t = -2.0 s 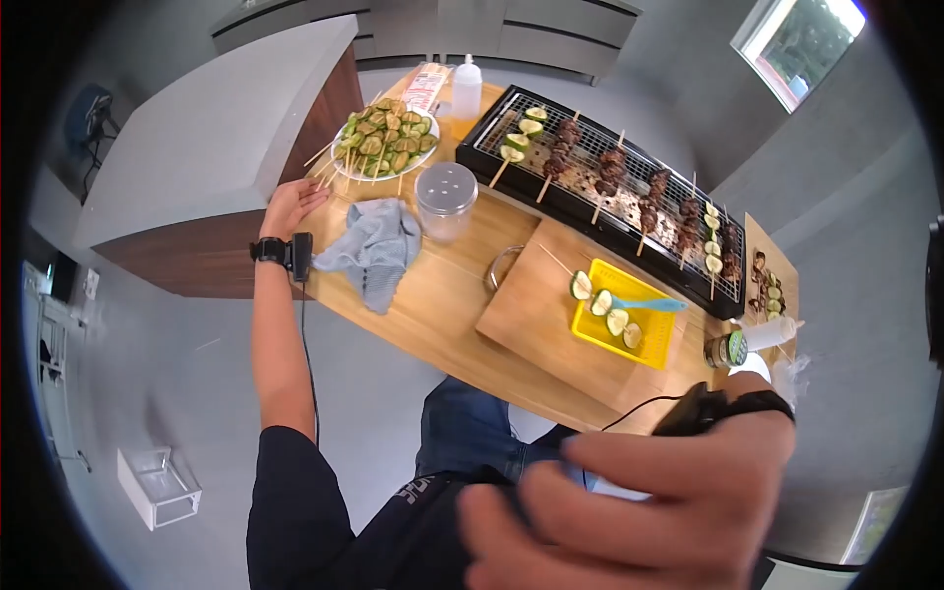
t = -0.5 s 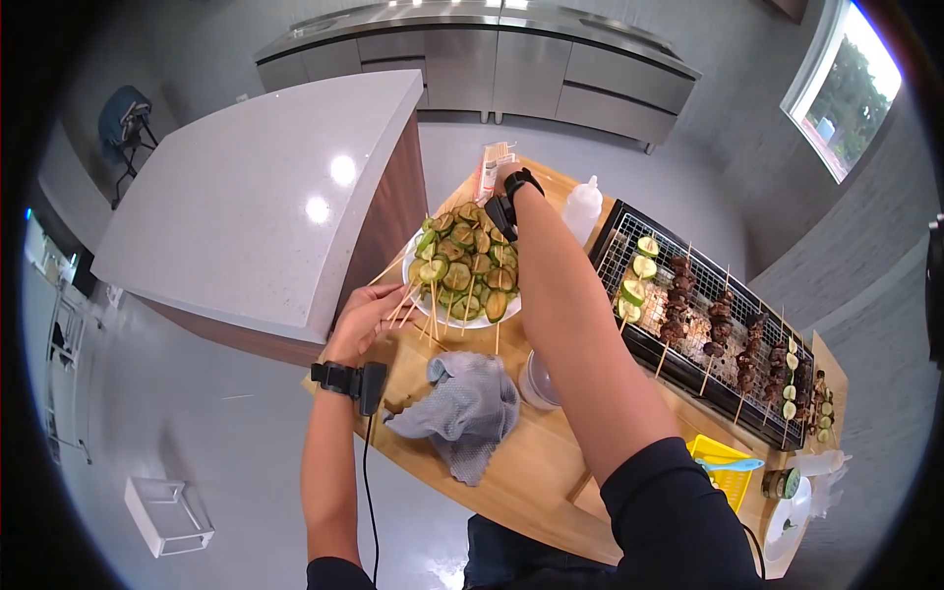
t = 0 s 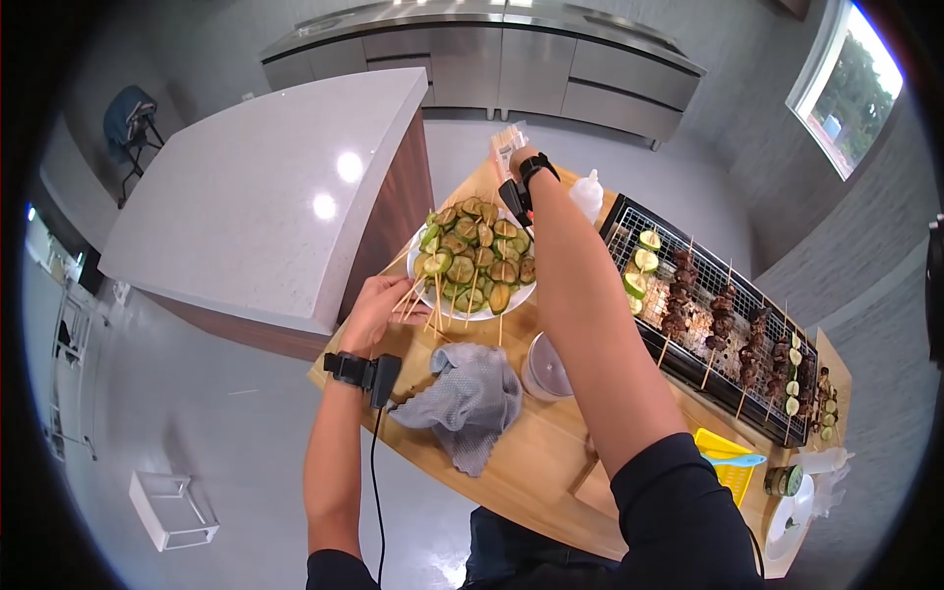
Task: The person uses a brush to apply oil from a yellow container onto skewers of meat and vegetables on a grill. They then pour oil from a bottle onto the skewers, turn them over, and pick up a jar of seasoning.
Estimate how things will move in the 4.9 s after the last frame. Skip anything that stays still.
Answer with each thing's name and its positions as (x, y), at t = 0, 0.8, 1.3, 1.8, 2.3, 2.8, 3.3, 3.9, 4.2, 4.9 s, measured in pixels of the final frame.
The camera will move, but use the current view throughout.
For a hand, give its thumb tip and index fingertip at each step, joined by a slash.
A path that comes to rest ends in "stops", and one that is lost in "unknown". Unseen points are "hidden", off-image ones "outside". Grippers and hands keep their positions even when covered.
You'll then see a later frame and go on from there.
white plate of grilled zucchini skewers: (474, 258) (491, 221) (518, 194) stops
orange and white packet of bamboo skewers: (516, 139) (555, 88) (570, 95) (578, 98) (571, 100) (557, 105) (436, 326) (349, 495) (343, 489) (392, 466)
gray cloth: (466, 403) (466, 403) (466, 403) (466, 403) (466, 403) (466, 403) (466, 403) (458, 407) (458, 385) (502, 276)
left hand: (409, 279)/(423, 283) (429, 236)/(441, 243) (461, 199)/(465, 209) (456, 196)/(459, 205) (466, 195)/(468, 205) (435, 200)/(436, 216) (385, 252)/(429, 266) (318, 368)/(324, 315) (308, 365)/(314, 311) (342, 406)/(347, 355)

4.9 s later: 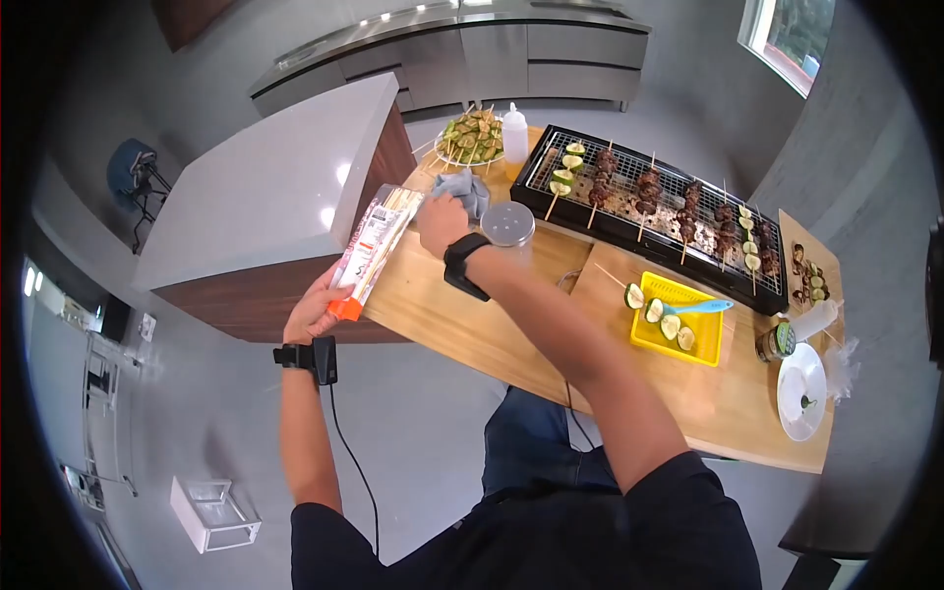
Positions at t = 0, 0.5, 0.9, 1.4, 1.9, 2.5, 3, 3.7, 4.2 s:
orange and white packet of bamboo skewers: (373, 249) (426, 261) (450, 280) (448, 285) (499, 292) stops
clear shaker jar with metal lid: (507, 232) (507, 232) (507, 232) (507, 232) (527, 239) (586, 241) stops
blue basting brush: (696, 307) (696, 307) (696, 307) (696, 307) (702, 309) (703, 292) (709, 293) (731, 269) (760, 271)
skewer of zucchini slices: (661, 317) (661, 317) (661, 317) (661, 317) (661, 317) (659, 321) (661, 323) (672, 299) (683, 289)
left hand: (352, 287)/(356, 258) (404, 278)/(407, 251) (424, 293)/(425, 269) (429, 272)/(412, 247) (536, 256)/(516, 204) (611, 274)/(607, 269) (609, 291)/(605, 295) (625, 252)/(626, 257) (648, 233)/(642, 242)
right hand: (432, 218)/(439, 206) (627, 196)/(619, 181) (718, 255)/(710, 239) (732, 264)/(726, 249) (724, 313)/(727, 294) (714, 284)/(710, 273) (717, 283)/(711, 277) (750, 260)/(740, 254) (773, 253)/(766, 252)

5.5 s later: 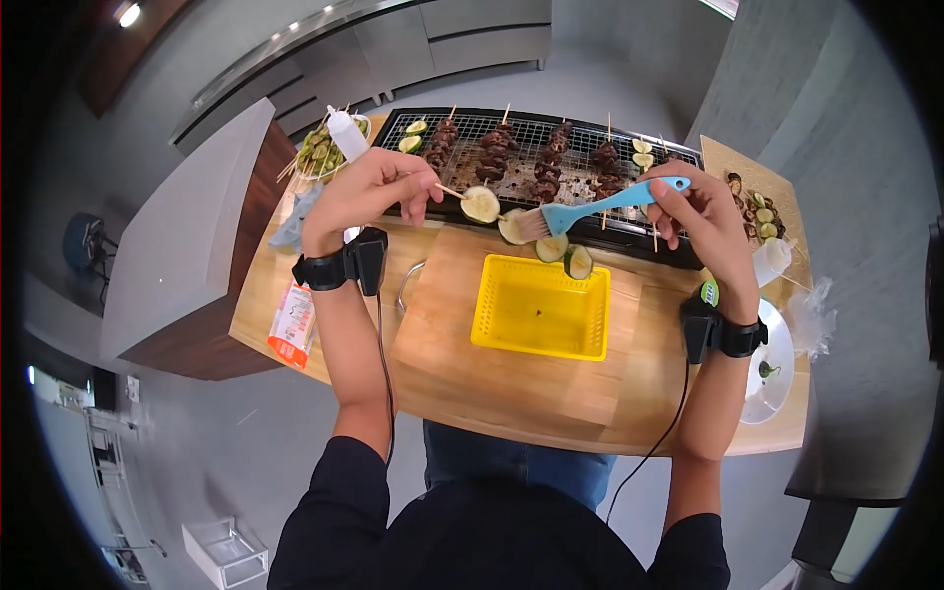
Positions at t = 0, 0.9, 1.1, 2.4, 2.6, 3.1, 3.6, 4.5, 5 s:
blue basting brush: (597, 205) (646, 198) (660, 187) (604, 188) (597, 190) (631, 199) (634, 192) (651, 176) (613, 189)
skewer of zucchini slices: (531, 235) (516, 201) (522, 205) (526, 204) (527, 204) (517, 202) (521, 200) (533, 223) (534, 228)
left hand: (434, 178)/(430, 202) (402, 160)/(408, 184) (410, 162)/(413, 187) (415, 162)/(414, 194) (412, 160)/(413, 195) (402, 154)/(406, 191) (405, 149)/(411, 186) (416, 155)/(420, 193) (420, 161)/(424, 198)
right hand: (656, 184)/(642, 183) (697, 172)/(685, 173) (707, 164)/(695, 167) (667, 163)/(653, 166) (655, 172)/(644, 171) (685, 185)/(676, 182) (694, 179)/(685, 178) (709, 171)/(698, 168) (672, 175)/(662, 176)

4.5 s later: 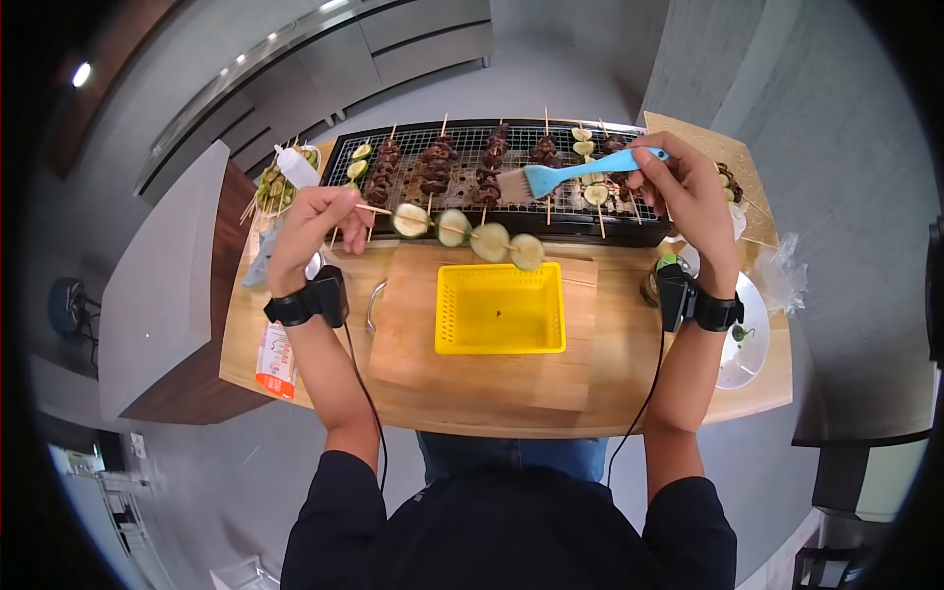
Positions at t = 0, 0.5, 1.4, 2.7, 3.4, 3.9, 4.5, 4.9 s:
blue basting brush: (578, 170) (542, 189) (576, 202) (530, 269) (536, 283) stops
skewer of zucchini slices: (470, 235) (472, 239) (438, 83) (466, 157) stops
meat skewer: (491, 162) (491, 162) (491, 162) (491, 162) (491, 162) (493, 166) (509, 165) (520, 170)
left hand: (352, 190)/(363, 223) (357, 195)/(368, 227) (346, 155)/(373, 159) (460, 213)/(458, 219) (459, 223)/(449, 242) (485, 226)/(478, 231) (493, 225)/(489, 235) (495, 226)/(492, 238)
right hand: (636, 154)/(626, 153) (598, 166)/(590, 167) (627, 164)/(622, 170) (562, 227)/(560, 236) (562, 245)/(563, 244) (552, 231)/(548, 224) stops

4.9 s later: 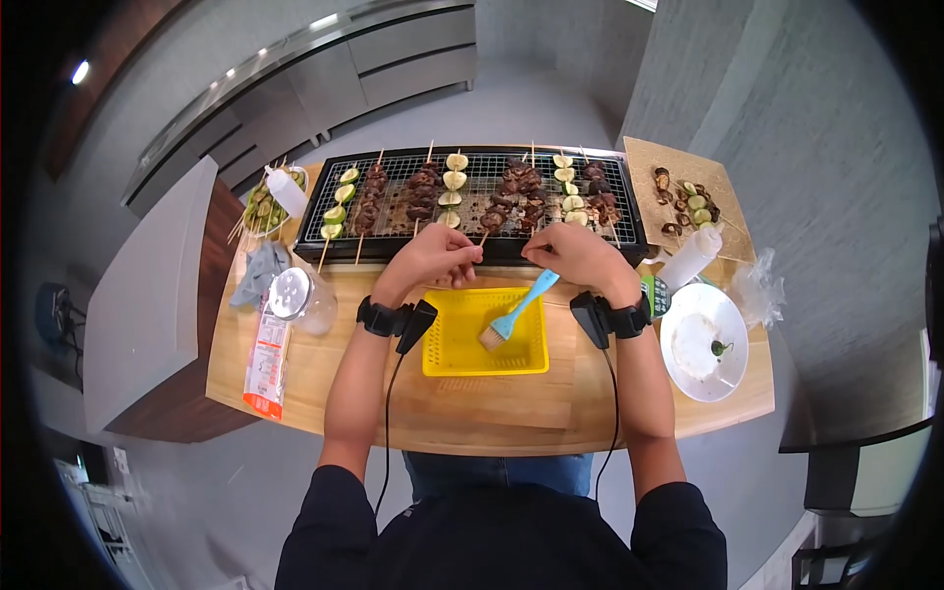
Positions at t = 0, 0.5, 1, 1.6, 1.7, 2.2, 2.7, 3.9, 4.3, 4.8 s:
blue basting brush: (521, 308) (521, 308) (521, 308) (521, 313) (520, 314) (492, 313) (534, 250) (633, 188) (633, 192) (626, 178)
meat skewer: (503, 198) (504, 197) (481, 193) stops
left hand: (479, 252)/(476, 263) (486, 256)/(491, 264) (480, 254)/(483, 259) (478, 251)/(476, 259) (478, 253)/(475, 260) (473, 255)/(469, 263) (424, 246)/(410, 261) stops
right hand: (532, 256)/(530, 252) (531, 257)/(527, 253) (536, 256)/(530, 249) (548, 272)/(556, 259) (550, 275)/(558, 264) (502, 282)/(502, 267) (546, 239)/(545, 232) (647, 185)/(651, 181) (648, 183)/(657, 185) (644, 168)/(646, 167)

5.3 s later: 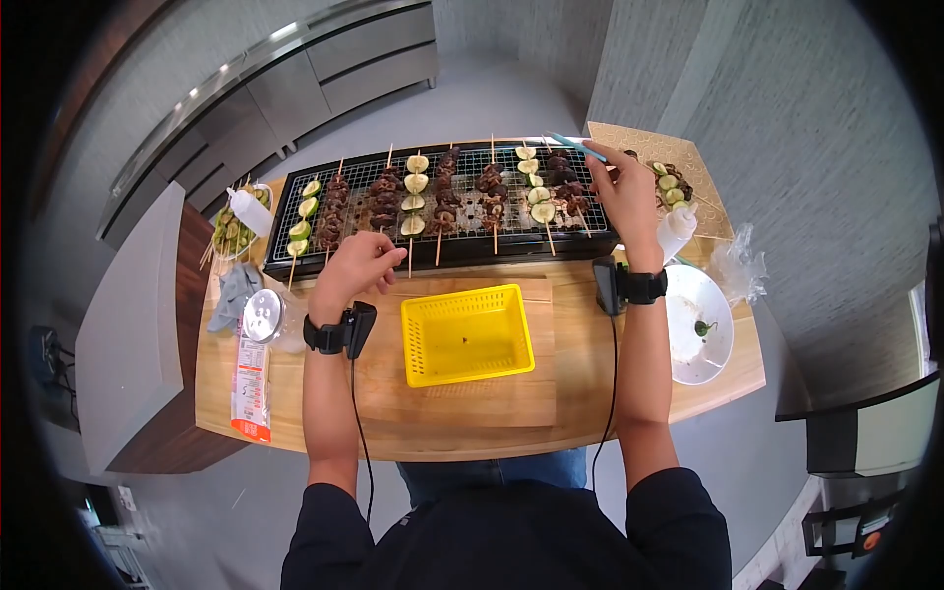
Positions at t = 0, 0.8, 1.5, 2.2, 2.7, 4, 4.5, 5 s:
blue basting brush: (575, 146) (581, 157) (592, 162) (595, 164) (595, 167) (595, 174) (596, 176) (584, 177)
right hand: (589, 161)/(587, 144) (601, 160)/(602, 151) (606, 155)/(611, 151) (606, 152)/(612, 149) (606, 152)/(613, 149) (607, 147)/(619, 161) (608, 147)/(618, 159) (602, 147)/(609, 157)

